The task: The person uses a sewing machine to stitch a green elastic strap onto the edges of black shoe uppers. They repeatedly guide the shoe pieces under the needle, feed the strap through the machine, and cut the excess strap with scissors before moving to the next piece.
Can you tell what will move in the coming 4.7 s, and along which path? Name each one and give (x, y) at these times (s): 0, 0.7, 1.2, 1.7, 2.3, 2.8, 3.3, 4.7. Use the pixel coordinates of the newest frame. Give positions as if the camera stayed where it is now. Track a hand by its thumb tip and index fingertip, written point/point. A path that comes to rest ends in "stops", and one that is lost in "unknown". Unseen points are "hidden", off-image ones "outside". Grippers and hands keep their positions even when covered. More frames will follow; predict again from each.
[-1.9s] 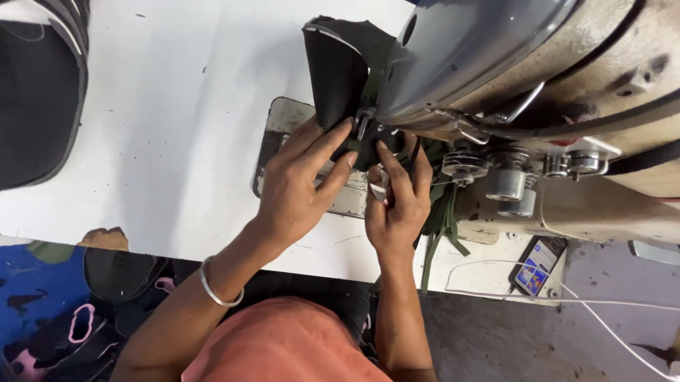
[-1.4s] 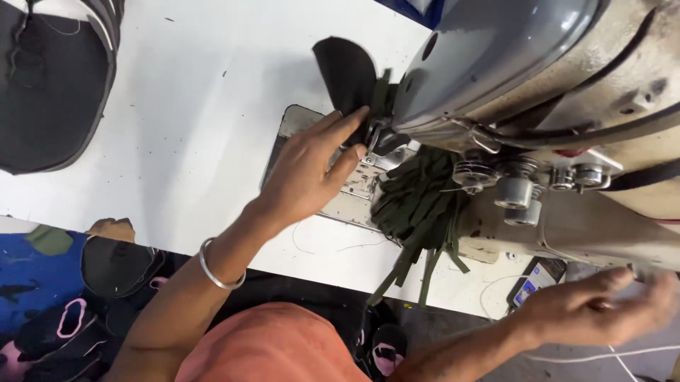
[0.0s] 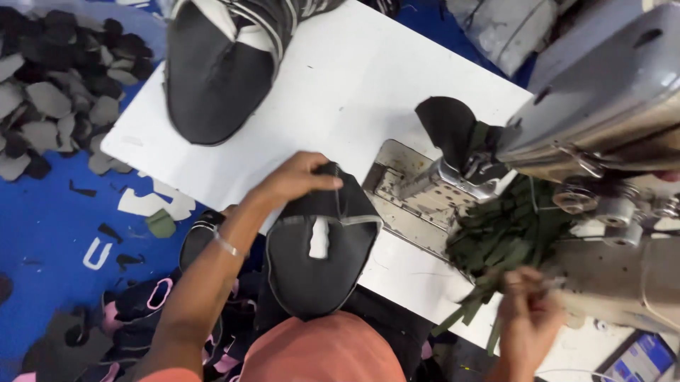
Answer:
black shoe upper: (322, 244) (398, 278) (400, 300) (401, 283) (428, 200) (434, 201) (437, 220) (427, 223)
green elastic strap: (478, 297) (406, 290) (400, 312) (400, 296) (436, 209) (435, 211) (444, 216) (469, 174)
red-handled thread snips: (546, 286) (430, 306) (459, 289) (458, 283) (492, 207) hidden hidden (447, 248)
left hand: (342, 181)/(334, 176) (408, 272)/(412, 246) (411, 282)/(411, 271) (411, 267)/(411, 253) (441, 189)/(447, 176) (444, 185)/(440, 174) (437, 194)/(442, 168) (432, 203)/(436, 205)
right hand: (511, 276)/(514, 272) (403, 285)/(400, 289) (414, 289)/(420, 287) (417, 274)/(424, 278) (447, 193)/(465, 202) (520, 225)/(563, 232) (510, 280)/(592, 271) (456, 253)/(458, 195)

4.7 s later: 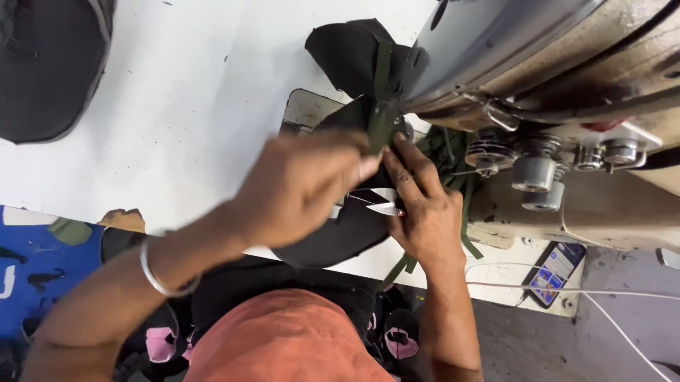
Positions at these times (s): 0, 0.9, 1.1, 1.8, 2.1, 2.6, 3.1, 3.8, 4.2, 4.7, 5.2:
black shoe upper: (357, 59) (357, 59) (357, 59) (357, 59) (357, 59) (357, 59) (220, 24) outside outside hidden hidden
black shoe upper: (342, 202) (337, 180) (344, 183) (361, 207) (417, 156) (395, 159) (407, 169) (407, 169) (407, 159) (386, 76) (388, 78)
green elastic strap: (382, 68) (382, 68) (382, 68) (382, 68) (382, 68) (382, 68) (309, 65) (300, 36) hidden hidden hidden
green elastic strap: (380, 129) (371, 197) (365, 200) (388, 163) (414, 119) (407, 112) (427, 144) (427, 144) (432, 130) (402, 84) (411, 81)
red-handled thread snips: (387, 209) (396, 186) (406, 180) (438, 159) (421, 159) (388, 157) (347, 155) (344, 161) (444, 205) (442, 149) hidden
left hand: (357, 165)/(364, 165) (353, 196)/(364, 180) (353, 196)/(363, 183) (365, 118)/(377, 89) (380, 138)/(377, 109) (366, 125)/(365, 95) (306, 58)/(290, 17) (272, 29)/outside (382, 102)/(406, 91) (382, 137)/(387, 100) (382, 139)/(391, 94)
right hand: (400, 210)/(386, 147) (405, 200)/(402, 136) (406, 212)/(422, 182) (402, 155)/(428, 141) (432, 129)/(435, 109) (506, 159)/(507, 150) (376, 134)/(329, 171) (366, 144)/(331, 178) (430, 204)/(442, 178) (412, 135)/(440, 115) (477, 161)/(522, 145)

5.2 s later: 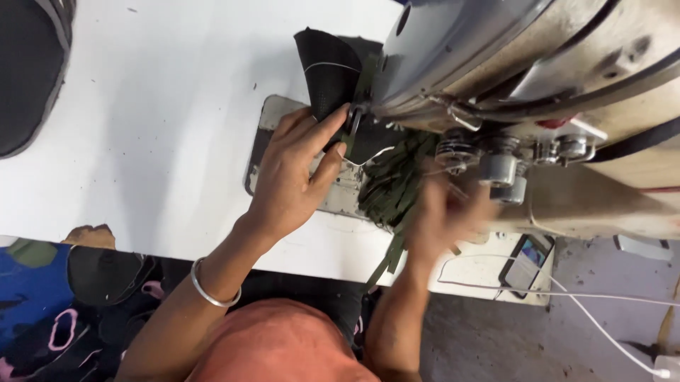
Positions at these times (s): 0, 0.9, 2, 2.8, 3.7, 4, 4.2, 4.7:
black shoe upper: (342, 87) (327, 72) stops
black shoe upper: (30, 76) hidden (255, 267) (282, 280) (301, 283) (310, 268) (316, 220) (307, 213)
green elastic strap: (363, 90) hidden (345, 71) stops
green elastic strap: hidden hidden (477, 196) (292, 293) (300, 292) (305, 274) (322, 212) (323, 193)
red-handled thread snips: hidden hidden (499, 236) (379, 248) (363, 243) (368, 230) (390, 167) (387, 150)
right hand: (437, 166)/(478, 148) (440, 170)/(444, 174) (478, 221)/(475, 226) (335, 251)/(342, 230) (320, 251)/(328, 253) (330, 232)/(340, 233) (341, 176)/(359, 175) (342, 147)/(366, 145)

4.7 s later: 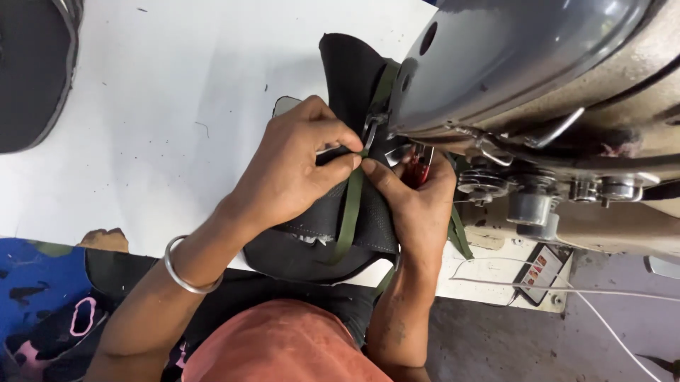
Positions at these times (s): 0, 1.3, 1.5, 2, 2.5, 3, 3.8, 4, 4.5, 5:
black shoe upper: (359, 81) (359, 81) (359, 81) (359, 81) (359, 81) (359, 81) (359, 81) (359, 81) (359, 81) (278, 57)
black shoe upper: (327, 223) (342, 233) (339, 229) (325, 200) (336, 200) (325, 206) (317, 223) (397, 205) (389, 186) (373, 221)
green elastic strap: (382, 85) (382, 85) (382, 85) (382, 85) (382, 85) (382, 85) (382, 85) (382, 85) (382, 85) (313, 76)
green elastic strap: (350, 210) (368, 225) (361, 213) (358, 224) (358, 230) (362, 234) (364, 215) (398, 157) (396, 141) (437, 175)
red-handled thread snips: (419, 167) (407, 230) (403, 222) (389, 223) (396, 219) (402, 217) (419, 191) (463, 154) (424, 179) (376, 211)
left hand: (357, 163)/(357, 146) (362, 230)/(380, 217) (356, 196)/(372, 184) (353, 234)/(358, 217) (354, 238)/(359, 217) (349, 227)/(359, 204) (352, 119)/(363, 73) (369, 165)/(375, 140) (357, 141)/(358, 115) (298, 55)/(270, 24)
right hand: (370, 162)/(396, 161) (398, 225)/(399, 177) (399, 217)/(395, 169) (384, 219)/(387, 167) (389, 216)/(392, 161) (389, 223)/(404, 171) (380, 179)/(412, 166) (423, 161)/(441, 133) (415, 140)/(420, 118) (406, 211)/(357, 237)

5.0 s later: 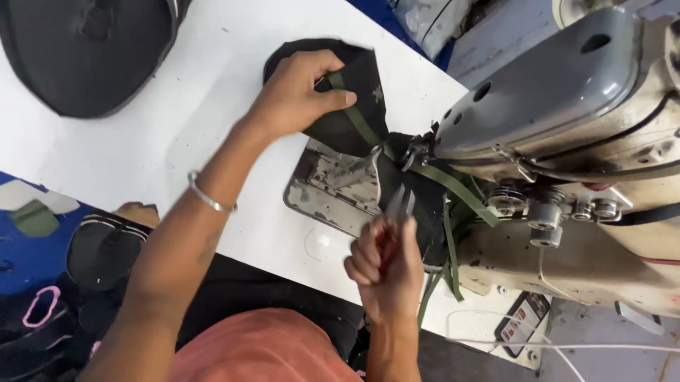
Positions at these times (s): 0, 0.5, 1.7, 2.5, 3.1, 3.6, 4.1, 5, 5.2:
black shoe upper: (331, 95) (319, 74) hidden hidden hidden hidden hidden hidden hidden
black shoe upper: (412, 196) (412, 196) (401, 137) (389, 121) (389, 131) stops
black shoe upper: (87, 51) (87, 51) (87, 51) (87, 51) (87, 51) (107, 47) (241, 231) (318, 291) (315, 291)
green elastic strap: (355, 115) (391, 132) hidden hidden hidden hidden hidden hidden hidden
green elastic strap: (455, 188) (455, 188) hidden (408, 125) stops
green elastic strap: hidden hidden hidden hidden hidden (467, 264) (394, 296) (346, 288) (344, 301)
red-handled thread snips: (395, 218) (374, 178) (422, 233) (437, 236) (445, 237) (484, 280) (436, 273) (374, 282) (374, 285)
left hand: (353, 96)/(336, 72) (361, 136)/(364, 124) (381, 182)/(390, 153) (383, 175)/(390, 143) (181, 143)/(152, 117) (188, 108)/(135, 48) (214, 139)/(177, 128) (339, 255)/(355, 239) (349, 271)/(361, 240)
right hand: (418, 221)/(378, 235) (389, 162)/(372, 175) (431, 225)/(437, 215) (560, 294)/(583, 294) (441, 244)/(448, 243) (478, 267)/(473, 279) (414, 260)/(414, 262) (350, 285)/(349, 287) (352, 287)/(352, 286)

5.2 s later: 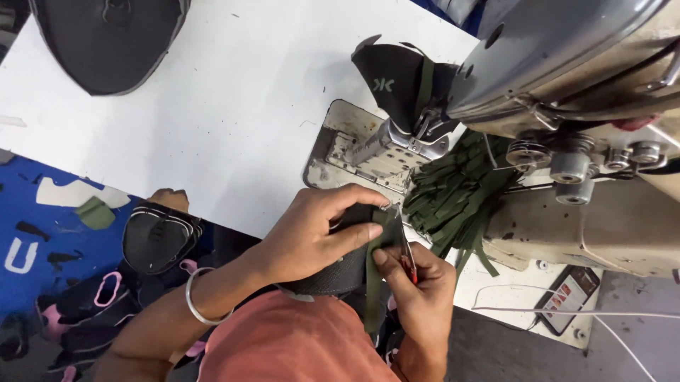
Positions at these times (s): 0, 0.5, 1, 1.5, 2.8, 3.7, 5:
black shoe upper: (340, 257) (361, 268) (371, 245) (401, 147) (424, 175) (419, 140) (411, 146)
green elastic strap: (374, 271) (375, 283) (371, 273) (395, 201) (398, 192) (411, 165) (409, 151)
red-handled thread snips: (407, 255) (431, 249) (427, 241) (463, 156) (418, 216) (429, 203) hidden
left hand: (377, 238)/(389, 205) (384, 251)/(383, 225) (386, 227)/(385, 209) (415, 144)/(415, 132) (388, 182)/(413, 148) (407, 188)/(414, 170) (401, 195)/(410, 178)
right hand: (383, 257)/(383, 257) (396, 248)/(415, 262) (398, 235)/(408, 249) (421, 149)/(443, 140) (405, 218)/(430, 170) (432, 203)/(435, 153) (449, 211)/(464, 193)

